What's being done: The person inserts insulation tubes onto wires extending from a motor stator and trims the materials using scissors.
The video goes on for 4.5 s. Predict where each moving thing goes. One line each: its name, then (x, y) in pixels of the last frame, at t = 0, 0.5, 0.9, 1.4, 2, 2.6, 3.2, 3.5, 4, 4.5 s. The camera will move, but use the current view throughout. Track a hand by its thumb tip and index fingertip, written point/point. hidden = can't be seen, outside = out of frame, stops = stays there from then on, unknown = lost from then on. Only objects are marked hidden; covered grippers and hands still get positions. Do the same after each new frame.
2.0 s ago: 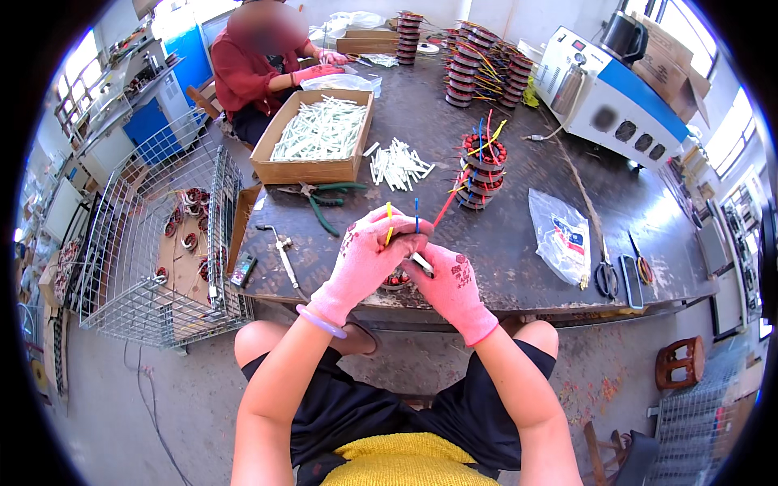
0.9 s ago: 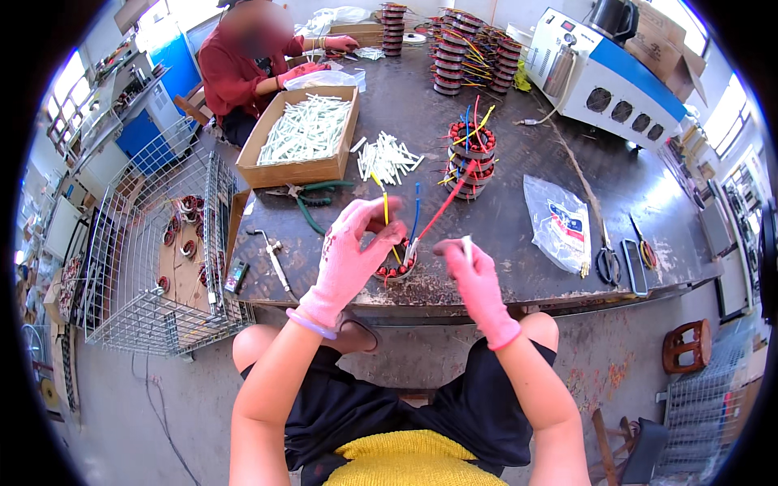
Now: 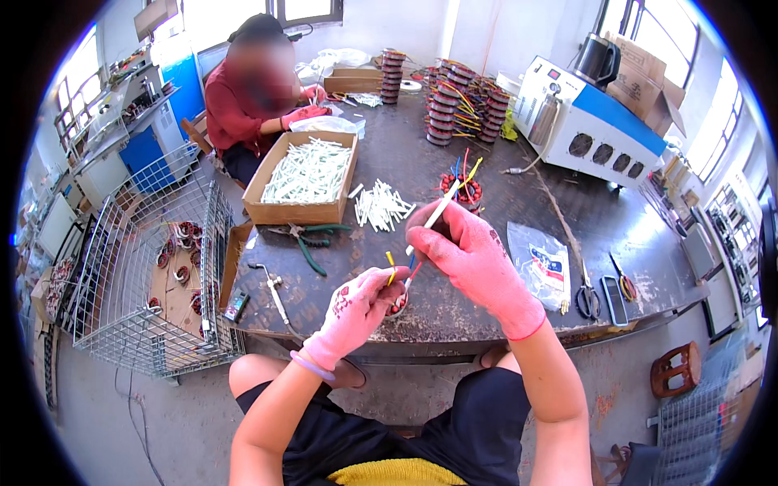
long white insulation tube: (435, 214) (426, 213) (432, 223) (416, 237) (401, 267) (391, 295) (380, 290) (371, 292) (361, 278) (376, 288)
left hand: (395, 290)/(405, 272) (393, 282)/(405, 259) (391, 273)/(402, 268) (397, 290)/(402, 275) (405, 288)/(410, 241) (401, 247)/(413, 243) (382, 309)/(380, 301) (372, 302)/(373, 295) (375, 291)/(378, 290) (387, 299)/(389, 290)
right hand: (418, 232)/(416, 233) (411, 241)/(410, 240) (416, 245)/(408, 243) (403, 259)/(408, 250) (391, 285)/(401, 281) (389, 303)/(397, 298) (389, 317)/(395, 290) (387, 324)/(390, 299) (391, 319)/(391, 293) (407, 315)/(410, 296)

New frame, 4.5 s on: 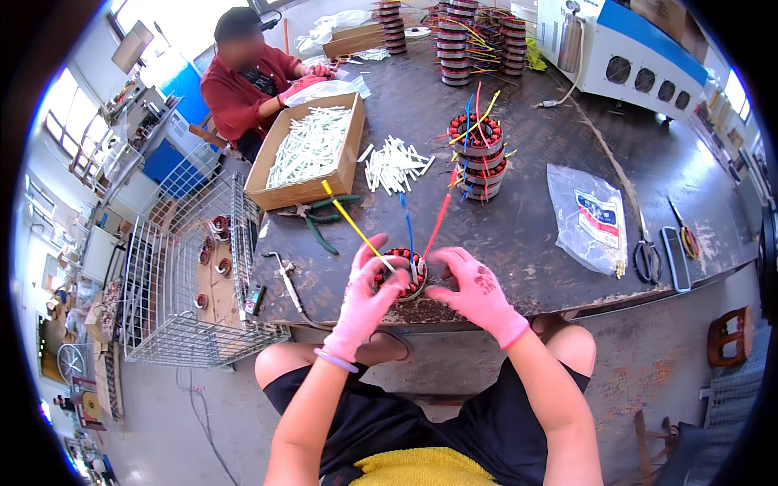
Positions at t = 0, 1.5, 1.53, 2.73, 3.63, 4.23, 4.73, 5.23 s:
motor stator with red coils and three wires: (402, 275) (397, 274) (397, 274) (397, 274) (408, 285) (404, 288) stops
long white insulation tube: (388, 265) (403, 279) (403, 279) (403, 279) (415, 292) (415, 295) (400, 301) (403, 303)
short white insulation tube: hidden hidden hidden (420, 336) (416, 328) (406, 289) (413, 295) (415, 302)
left hand: (400, 277)/(402, 265) (384, 194)/(369, 178) (382, 194)/(368, 178) (387, 305)/(392, 278) (407, 321)/(410, 298) (411, 306)/(390, 255) (390, 313)/(406, 257) (401, 325)/(396, 304)
right hand: (426, 292)/(429, 268) (421, 321)/(426, 308) (422, 321)/(426, 308) (420, 347)/(419, 348) (414, 336)/(421, 329) (434, 305)/(428, 264) (424, 298)/(420, 274) (409, 292)/(409, 286)

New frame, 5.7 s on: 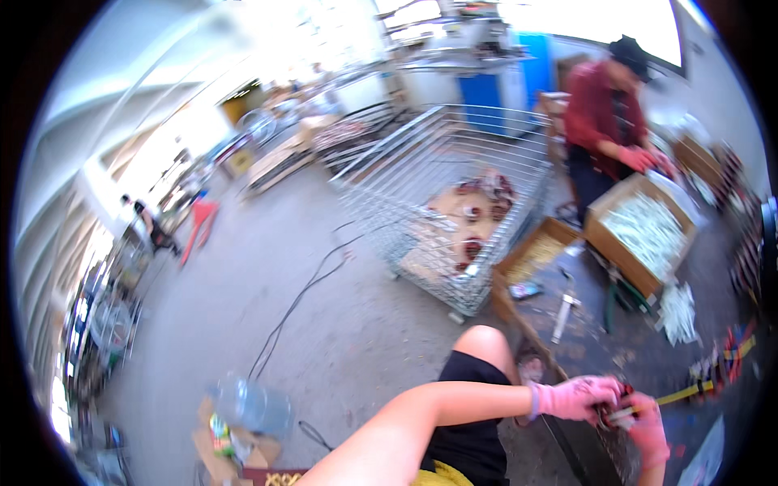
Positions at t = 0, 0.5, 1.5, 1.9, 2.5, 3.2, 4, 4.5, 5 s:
motor stator with red coils and three wires: (616, 407) (604, 395) (608, 401) stops
left hand: (590, 424)/(607, 408) (585, 416)/(603, 395) (580, 422)/(600, 405) (580, 420)/(598, 409) (577, 420)/(596, 411) (578, 414)/(598, 406) (586, 406)/(601, 408) (579, 407)/(594, 403) (584, 397)/(597, 398)
right hand: (612, 415)/(619, 411) (607, 408)/(612, 394) (608, 415)/(604, 408) (605, 418)/(604, 413) (604, 423)/(607, 416) (604, 427)/(613, 414) (600, 417)/(609, 410) (590, 425)/(596, 420) (602, 431)/(613, 422)

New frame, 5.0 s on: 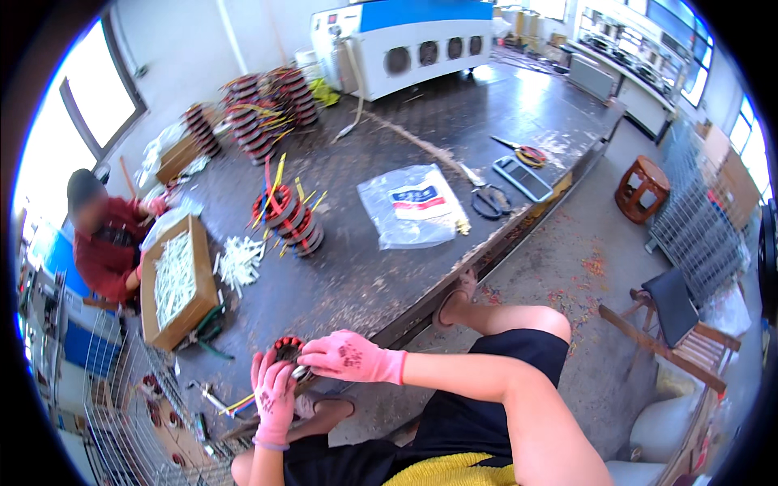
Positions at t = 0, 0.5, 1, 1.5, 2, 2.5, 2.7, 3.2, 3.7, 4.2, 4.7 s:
motor stator with red coils and three wires: (287, 357) (301, 352) (301, 351) (301, 351) (298, 353) (308, 347) stops
white cable tie: hidden hidden (464, 233) (461, 243) (423, 271) (341, 389) (340, 386) (339, 383) (318, 355) (328, 359) (329, 360)
left hand: (292, 378)/(292, 366) (301, 370)/(302, 361) (303, 370)/(303, 360) (302, 370)/(303, 360) (307, 371)/(304, 361) (318, 364)/(312, 357) (319, 364)/(313, 356) (318, 365)/(313, 355) (317, 360)/(312, 349) (324, 365)/(320, 348) (323, 366)/(320, 349)
right hand: (319, 366)/(310, 354) (471, 238)/(473, 233) (470, 246)/(467, 240) (468, 263)/(466, 259) (443, 311)/(446, 301) (375, 420)/(377, 410) (373, 418)/(375, 407) (368, 414)/(367, 402) (342, 378)/(335, 369) (334, 365)/(337, 375) (330, 365)/(336, 376)

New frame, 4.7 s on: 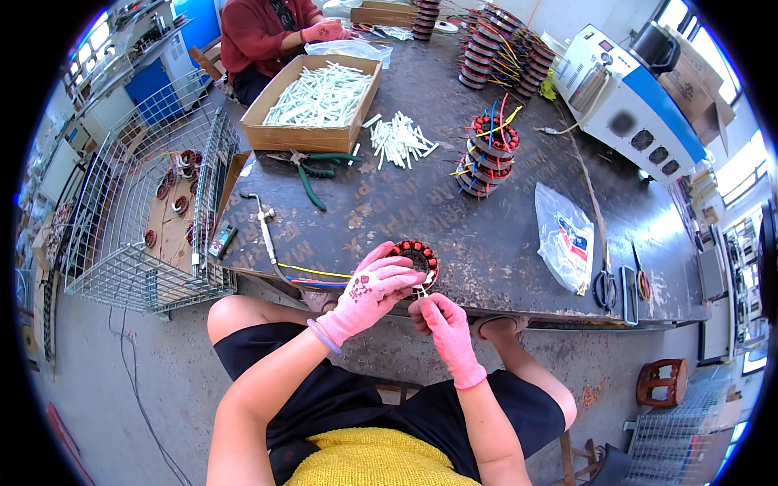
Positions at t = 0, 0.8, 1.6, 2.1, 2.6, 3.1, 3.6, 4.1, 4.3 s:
white cable tie: (421, 293) (423, 296) (434, 306) (416, 235) (397, 260) stops
left hand: (404, 291)/(422, 278) (417, 287)/(420, 276) (408, 292)/(420, 279) (409, 292)/(415, 281) (394, 283)/(406, 275) stops
right hand: (424, 300)/(412, 310) (426, 282)/(427, 274) (429, 298)/(429, 301) (415, 243)/(418, 247) (574, 303)/(577, 300) (564, 306)/(567, 298) stops

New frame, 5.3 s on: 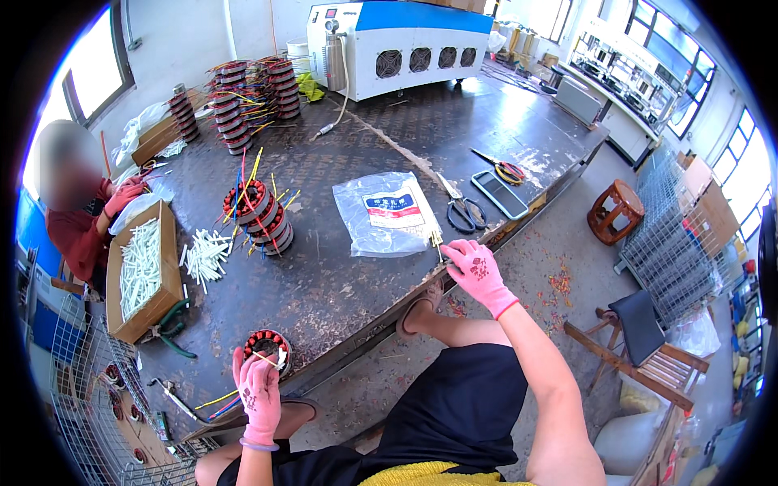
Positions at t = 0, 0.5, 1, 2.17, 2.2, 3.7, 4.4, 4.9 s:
motor stator with red coils and three wires: (267, 352) (267, 353) (279, 344) (280, 347) (280, 347) (281, 347) stops
white cable tie: (439, 248) (440, 252) (379, 324) (312, 396) (313, 396) (299, 365) (300, 361) (302, 332)
left hand: (273, 371)/(273, 363) (276, 369)/(274, 363) (294, 359)/(289, 350) (286, 370)/(280, 362) (286, 370)/(280, 361) (291, 371)/(291, 357) (295, 367)/(292, 353) (303, 356)/(295, 349)
right hand: (450, 269)/(442, 248) (447, 273)/(446, 266) (417, 351)/(418, 325) (344, 436)/(335, 429) (344, 435)/(335, 428) (305, 378)/(300, 380) (301, 357)/(307, 367) (300, 339)/(299, 336)

